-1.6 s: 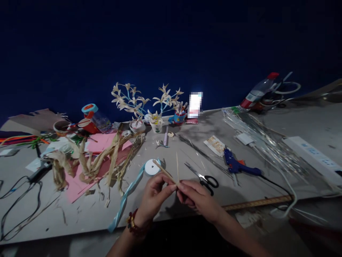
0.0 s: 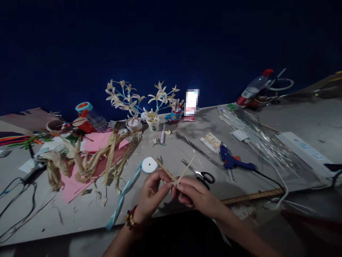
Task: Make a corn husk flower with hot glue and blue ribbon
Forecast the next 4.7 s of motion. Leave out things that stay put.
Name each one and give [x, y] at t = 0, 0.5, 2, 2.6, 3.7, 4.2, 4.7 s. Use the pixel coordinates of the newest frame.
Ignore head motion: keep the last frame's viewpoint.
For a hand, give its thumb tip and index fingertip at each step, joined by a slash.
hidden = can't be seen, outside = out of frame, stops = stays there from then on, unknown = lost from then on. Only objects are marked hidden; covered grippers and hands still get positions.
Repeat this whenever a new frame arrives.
thin wooden stick: [172, 178] [171, 178] [175, 181] [172, 183] [183, 178] [183, 177] [172, 181]
pale corn husk strip: [184, 173] [186, 171] [182, 180] [177, 189] [181, 184] [183, 179] [176, 188]
left hand: [170, 183]/[169, 185] [170, 182]/[168, 186] [170, 184]/[168, 186] [173, 190]/[171, 192] [170, 187]/[168, 188] [168, 184]/[167, 186] [169, 187]/[166, 189]
right hand: [176, 183]/[176, 198] [174, 184]/[176, 198] [179, 183]/[178, 201] [179, 185]/[189, 206] [189, 179]/[198, 199] [189, 176]/[187, 196] [178, 182]/[184, 202]

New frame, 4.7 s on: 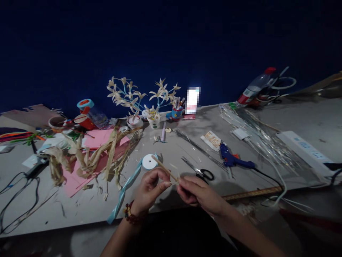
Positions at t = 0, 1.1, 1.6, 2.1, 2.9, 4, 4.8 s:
thin wooden stick: [172, 176] [182, 176] [196, 166] [192, 148] stops
pale corn husk strip: [176, 183] [179, 182] [182, 175] [171, 158] [168, 163] [162, 156] [165, 158]
black-handled scissors: [199, 171] [199, 171] [199, 171] [199, 171] [199, 171] [192, 179] [184, 180]
left hand: [169, 183]/[166, 184] [168, 183]/[166, 184] [165, 178]/[163, 180] [166, 172]/[164, 171] [170, 173]/[168, 174] [165, 158]/[162, 161] [168, 159]/[164, 163]
right hand: [178, 178]/[184, 197] [186, 177]/[197, 197] [199, 167]/[204, 192] [198, 152]/[195, 149] [181, 175]/[181, 179] [194, 189]/[190, 182] [184, 191]/[184, 189]

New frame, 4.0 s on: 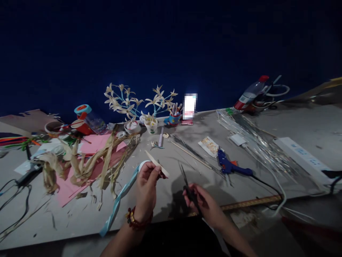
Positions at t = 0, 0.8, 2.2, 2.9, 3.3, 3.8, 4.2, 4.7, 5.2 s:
pale corn husk strip: [157, 164] [160, 166] [161, 165] [163, 165] [163, 165] [163, 165] [165, 164] [169, 166] [172, 172]
black-handled scissors: [188, 188] [179, 190] [181, 190] [181, 188] [180, 188] [179, 188] [181, 188] [184, 193] [184, 194]
left hand: [160, 166]/[157, 169] [163, 168]/[160, 171] [170, 170]/[167, 172] [170, 171]/[169, 173] [170, 170]/[169, 174] [170, 169]/[169, 173] [171, 169]/[170, 173] [176, 173]/[176, 181] [176, 182]/[172, 191]
right hand: [190, 199]/[186, 191] [180, 202]/[180, 198] [182, 203]/[183, 201] [182, 202]/[183, 200] [181, 201]/[182, 199] [182, 199]/[183, 199] [182, 200]/[183, 202] [186, 205]/[187, 204] [188, 209]/[189, 207]

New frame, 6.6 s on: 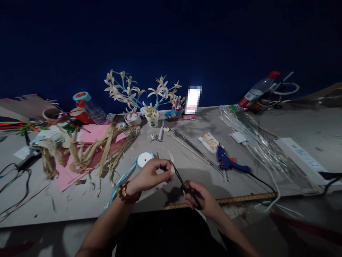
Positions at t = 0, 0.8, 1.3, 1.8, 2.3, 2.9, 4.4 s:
pale corn husk strip: [172, 165] [175, 172] [168, 169] [159, 164] [157, 163] [159, 164] [165, 169]
black-handled scissors: [183, 185] [188, 160] [189, 161] [176, 170] [171, 180] [173, 181] [176, 185]
left hand: [175, 173]/[169, 177] [173, 177]/[173, 179] [170, 169]/[168, 169] [160, 167]/[159, 171] [160, 167]/[159, 171] [161, 167]/[160, 171] [169, 173]/[164, 179]
right hand: [185, 194]/[187, 197] [175, 173]/[181, 165] [174, 175]/[180, 168] [167, 183]/[173, 176] [167, 194]/[173, 191] [167, 195]/[177, 193] [176, 198]/[179, 197]

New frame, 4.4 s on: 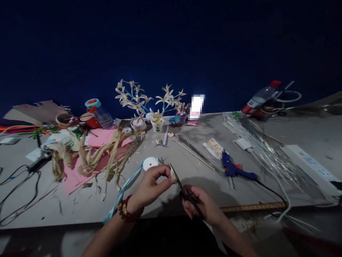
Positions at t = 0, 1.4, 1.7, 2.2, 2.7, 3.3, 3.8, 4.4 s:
pale corn husk strip: [173, 173] [175, 181] [178, 182] [174, 174] [170, 169] stops
black-handled scissors: [183, 190] [192, 168] [190, 168] [196, 168] [183, 182] [181, 187] stops
left hand: [176, 177]/[171, 183] [173, 187]/[175, 187] [174, 187]/[176, 188] [174, 175]/[173, 174] [171, 172]/[169, 175] stops
right hand: [183, 202]/[186, 203] [177, 182]/[182, 173] [176, 183]/[180, 173] [178, 179]/[183, 173] [176, 195]/[181, 190] [177, 201]/[184, 200] [175, 203]/[186, 201] [176, 203]/[189, 203]

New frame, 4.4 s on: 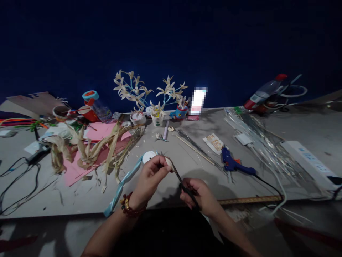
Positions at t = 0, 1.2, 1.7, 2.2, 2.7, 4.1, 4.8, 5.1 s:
left hand: [170, 166]/[168, 169] [173, 167]/[168, 170] [173, 167]/[167, 171] [174, 171]/[168, 173] [175, 172]/[168, 173] [173, 168]/[169, 170] [172, 165]/[169, 169] [172, 165]/[170, 168]

